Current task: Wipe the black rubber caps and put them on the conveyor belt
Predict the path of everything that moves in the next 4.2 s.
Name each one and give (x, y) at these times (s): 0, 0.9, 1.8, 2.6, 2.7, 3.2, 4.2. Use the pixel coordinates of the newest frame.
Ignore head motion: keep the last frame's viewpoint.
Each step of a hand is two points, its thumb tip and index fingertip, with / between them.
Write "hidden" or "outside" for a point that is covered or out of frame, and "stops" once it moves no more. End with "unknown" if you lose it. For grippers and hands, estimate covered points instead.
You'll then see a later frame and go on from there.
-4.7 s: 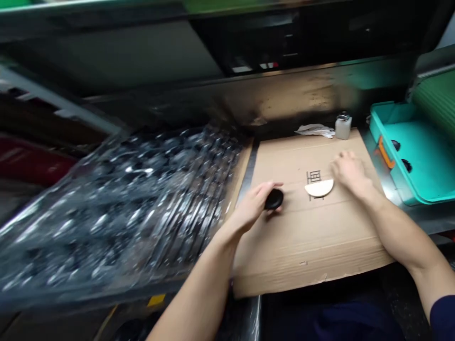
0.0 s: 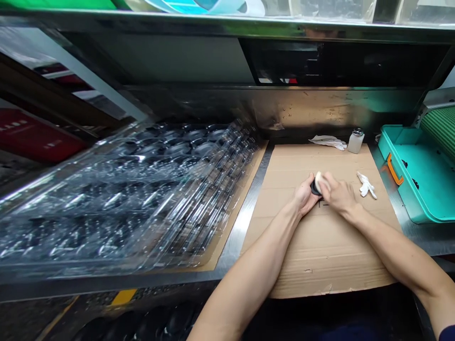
black rubber cap: (316, 188) (307, 174) (316, 178) (319, 187) (319, 188) (323, 195) (316, 179)
cream half-round sponge: (319, 180) (329, 187) (349, 196) hidden hidden hidden hidden
small white cloth: (366, 186) (366, 186) (312, 184) (328, 182) (325, 184) (330, 199) (334, 184)
left hand: (314, 174)/(326, 174) (299, 167)/(310, 160) (310, 170)/(324, 166) (306, 168)/(332, 181) (307, 168)/(333, 183) (316, 171)/(331, 194) (334, 185)/(302, 151)
right hand: (322, 183)/(323, 177) (330, 181)/(332, 181) (317, 187)/(310, 183) (328, 176)/(325, 166) (324, 180)/(320, 174) (326, 185)/(323, 189) (335, 191)/(332, 183)

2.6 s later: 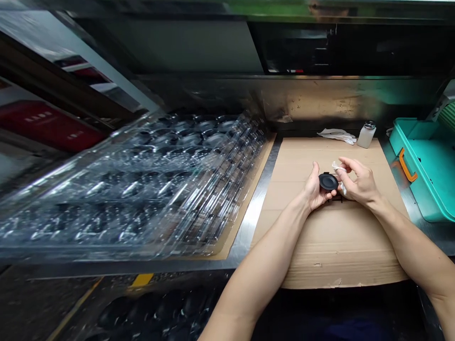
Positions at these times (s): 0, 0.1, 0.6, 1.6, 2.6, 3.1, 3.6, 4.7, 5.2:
black rubber cap: (328, 182) (328, 183) (333, 190) (326, 173) hidden hidden hidden (299, 168) (299, 168)
black rubber cap: hidden hidden hidden hidden outside outside outside (341, 171) (321, 166)
cream half-round sponge: hidden hidden hidden hidden (345, 177) (331, 188) hidden (347, 200) (347, 200)
small white cloth: (340, 176) (337, 179) (341, 194) (344, 179) hidden (392, 181) (392, 181) (347, 165) (348, 188)
left hand: (315, 162)/(342, 176) (317, 162)/(343, 178) (326, 165)/(341, 189) (346, 180)/(313, 143) (312, 159)/(304, 166) outside outside (333, 164)/(345, 164) (309, 159)/(322, 155)
right hand: (339, 171)/(336, 160) (335, 175)/(331, 168) (336, 180)/(333, 184) (344, 186)/(342, 178) (342, 179)/(343, 177) (324, 192)/(326, 186) unknown

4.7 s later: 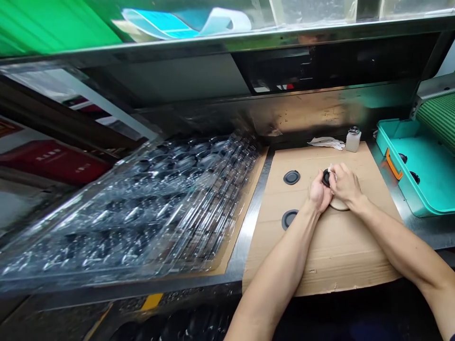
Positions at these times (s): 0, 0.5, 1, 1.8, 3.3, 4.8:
black rubber cap: (327, 177) (308, 174) (305, 173) (323, 180) (321, 173) (294, 223)
cream half-round sponge: (338, 204) (338, 204) (337, 201) (329, 173) (335, 175) (342, 192)
small white cloth: (331, 170) (337, 192) (347, 189) (362, 184) (362, 184) (343, 175)
left hand: (321, 171)/(332, 170) (298, 169)/(310, 163) (295, 167)/(311, 162) (320, 170)/(329, 165) (328, 171)/(311, 157) (289, 203)/(288, 212)
right hand: (329, 178)/(326, 179) (335, 182)/(335, 183) (330, 214)/(335, 198) (327, 180)/(327, 170) (334, 180)/(334, 176) (344, 175)/(343, 174)

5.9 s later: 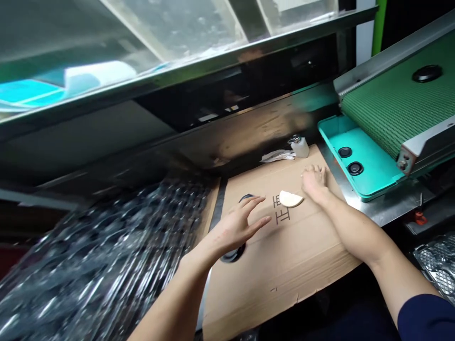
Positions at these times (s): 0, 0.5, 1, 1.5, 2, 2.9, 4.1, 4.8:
black rubber cap: (427, 73) (427, 73) (314, 124) (266, 190) (274, 190) (282, 192) (283, 198) (285, 196)
small white cloth: hidden hidden hidden (302, 170) (301, 132) (299, 130) (292, 190) (293, 187)
left hand: (268, 217)/(266, 201) (433, 81)/(428, 70) (309, 111)/(325, 112) (257, 192)/(273, 180) (267, 191)/(277, 184) (274, 189)/(284, 182) (274, 185)/(290, 201) (277, 186)/(291, 203)

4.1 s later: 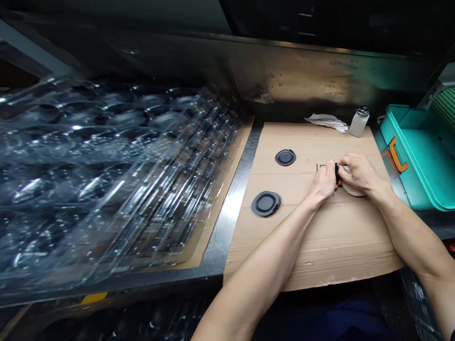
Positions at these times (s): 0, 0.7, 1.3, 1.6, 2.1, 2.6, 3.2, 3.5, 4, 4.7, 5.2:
black rubber cap: (336, 173) (340, 173) (321, 164) (326, 162) (323, 159) (324, 157) (325, 157) (325, 158) (288, 156) (284, 155) (282, 153)
cream half-round sponge: (353, 190) (353, 190) (351, 183) (335, 157) (329, 154) (330, 153) (343, 161) (341, 160) (344, 164) (343, 167) hidden
small white cloth: (345, 169) (349, 167) (370, 170) (380, 172) stops
left hand: (334, 157)/(341, 179) (337, 159)/(344, 182) (311, 156)/(328, 155) (319, 154)/(329, 150) (318, 153)/(329, 145) (319, 154)/(326, 142) (337, 160)/(314, 132) (339, 162)/(327, 145) (282, 143)/(281, 150) (308, 153)/(301, 134) (421, 185)/(425, 176)
right hand: (341, 166)/(340, 170) (341, 167)/(340, 172) (345, 180)/(354, 175) (336, 165)/(335, 159) (324, 164)/(323, 160) (321, 162)/(321, 166) (339, 165)/(341, 159) (338, 165)/(341, 159) (336, 166)/(340, 160) (334, 169)/(335, 164) unknown

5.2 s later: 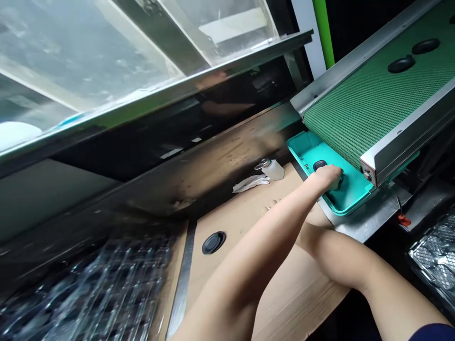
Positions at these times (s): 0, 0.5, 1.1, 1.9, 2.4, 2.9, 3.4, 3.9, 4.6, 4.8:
black rubber cap: (339, 178) (263, 210) (243, 214) (256, 217) (265, 222) (259, 228) (253, 215) (248, 217) (249, 218) (256, 217)
cream half-round sponge: hidden hidden (263, 193) (247, 214) (262, 205) (246, 232) (254, 223) (249, 226) (254, 216) (254, 217)
left hand: (347, 181)/(343, 172) (241, 211)/(260, 193) (225, 227)/(224, 211) (236, 219)/(241, 206) (236, 219)/(246, 206) (233, 220)/(244, 213) (241, 219)/(237, 219) (227, 222)/(234, 215) (226, 226)/(243, 210) (230, 221)/(247, 212)

